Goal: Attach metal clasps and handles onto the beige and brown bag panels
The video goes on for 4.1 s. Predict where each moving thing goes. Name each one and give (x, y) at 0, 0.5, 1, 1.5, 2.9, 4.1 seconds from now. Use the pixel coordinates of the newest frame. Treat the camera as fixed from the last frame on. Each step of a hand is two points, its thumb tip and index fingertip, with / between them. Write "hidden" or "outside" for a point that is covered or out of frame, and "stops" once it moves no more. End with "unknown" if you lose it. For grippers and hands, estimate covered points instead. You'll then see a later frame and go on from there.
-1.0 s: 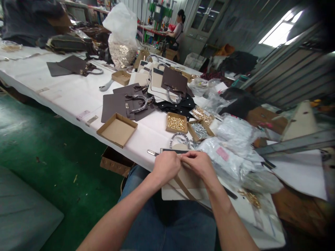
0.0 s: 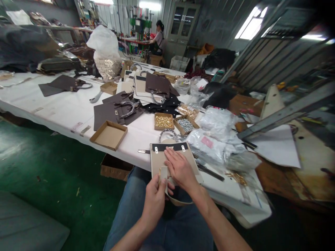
brown and beige bag panel with handle: (166, 162) (168, 168) (159, 168) (159, 168) (165, 169) (166, 168)
beige tape roll with loose strip: (173, 198) (174, 200) (174, 200) (165, 191) (171, 185) (174, 186)
left hand: (167, 176)/(170, 185) (161, 170)/(161, 184) (161, 172)/(158, 163) (156, 162)/(160, 176) (158, 157)/(161, 164) (160, 164)/(164, 169)
right hand: (167, 162)/(162, 151) (170, 159)/(167, 149) (163, 167)/(159, 158) (155, 156)/(157, 156) (155, 147)/(156, 146) (156, 154)/(151, 146)

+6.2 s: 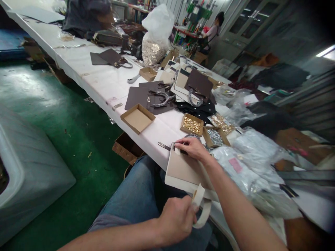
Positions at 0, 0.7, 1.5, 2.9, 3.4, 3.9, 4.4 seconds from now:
brown and beige bag panel with handle: (188, 169) (191, 170) (195, 170) (187, 165) (185, 163) stops
beige tape roll with loose strip: (202, 208) (201, 211) (223, 215) (218, 203) (219, 202) (216, 199) (216, 200)
left hand: (198, 208)/(196, 219) (194, 196)/(193, 204) (213, 198)/(209, 208) (215, 177)/(217, 187) (215, 177)/(216, 188) (210, 175)/(214, 186) (210, 175)/(214, 186)
right hand: (175, 145)/(175, 145) (204, 142)/(201, 139) (227, 199)/(219, 177) (218, 165)/(212, 166) (215, 163)/(212, 165) (215, 163)/(213, 165) (213, 162)/(219, 158)

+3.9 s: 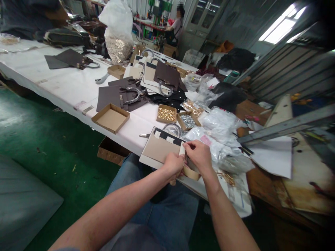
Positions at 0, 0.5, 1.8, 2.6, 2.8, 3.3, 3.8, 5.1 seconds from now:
brown and beige bag panel with handle: (162, 149) (162, 150) (162, 148) (161, 150) (164, 151) (165, 152) (166, 153) (171, 155)
beige tape roll with loose strip: (191, 174) (191, 174) (191, 175) (188, 175) (201, 169) (171, 193) (165, 180) (171, 184)
left hand: (183, 155)/(188, 163) (183, 155)/(187, 163) (185, 155)/(185, 167) (187, 159)/(190, 169) (201, 170)/(204, 182) (164, 189)/(161, 196) (163, 188)/(156, 181) (148, 166)/(155, 150)
right hand: (186, 143)/(185, 145) (185, 143)/(190, 139) (182, 150)/(179, 140) (183, 149)/(181, 143) (183, 150)/(179, 142) (184, 140)/(181, 138) (182, 147)/(183, 138) (187, 145)/(187, 141)

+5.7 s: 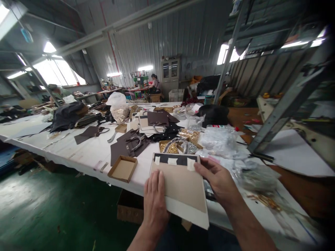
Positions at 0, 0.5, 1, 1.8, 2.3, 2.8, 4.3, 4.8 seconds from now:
brown and beige bag panel with handle: (179, 187) (151, 161) (159, 177) (158, 181) (92, 152) (78, 134) stops
beige tape roll with loose strip: (186, 224) (186, 224) (186, 224) (186, 224) (186, 224) (175, 174) (187, 180) (187, 180)
left hand: (164, 196)/(162, 173) (151, 168)/(151, 166) (154, 178)/(153, 175) (148, 191)/(147, 186) (89, 150)/(94, 149) (117, 162)/(119, 163) unknown
right hand: (196, 163)/(192, 158) (184, 167)/(186, 160) (188, 164)/(180, 165) unknown

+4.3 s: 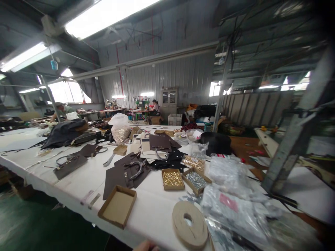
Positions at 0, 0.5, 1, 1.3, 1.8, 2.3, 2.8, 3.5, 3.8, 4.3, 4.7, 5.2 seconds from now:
brown and beige bag panel with handle: (160, 142) (160, 142) (163, 139) (181, 136) outside outside (181, 250) (184, 245) (184, 245) (183, 242) (183, 241) (177, 239)
small gold metal clasp: hidden hidden hidden hidden hidden hidden hidden hidden hidden (228, 185) (235, 197) (198, 245)

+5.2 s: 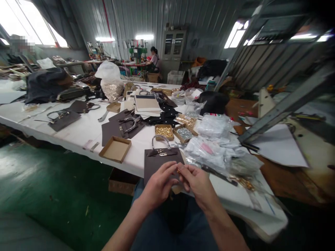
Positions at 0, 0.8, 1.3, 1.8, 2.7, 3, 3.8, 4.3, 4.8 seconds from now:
small gold metal clasp: (178, 170) (171, 188) (172, 190) (173, 192) (172, 197) (177, 197) (181, 206) (181, 207) (184, 205)
left hand: (174, 178)/(180, 166) (170, 184)/(177, 191) (171, 188)/(180, 189) (171, 190)/(180, 190) (173, 198)/(181, 195) (175, 200)/(182, 194) (179, 208)/(180, 203) (178, 207)/(181, 206) (181, 203)/(184, 206)
right hand: (179, 164)/(180, 175) (171, 191)/(172, 189) (174, 194)/(169, 191) (174, 195)/(174, 196) (175, 200)/(176, 202) (177, 201)/(179, 200) (187, 204)/(184, 204) (190, 209)/(183, 205) (188, 201)/(186, 207)

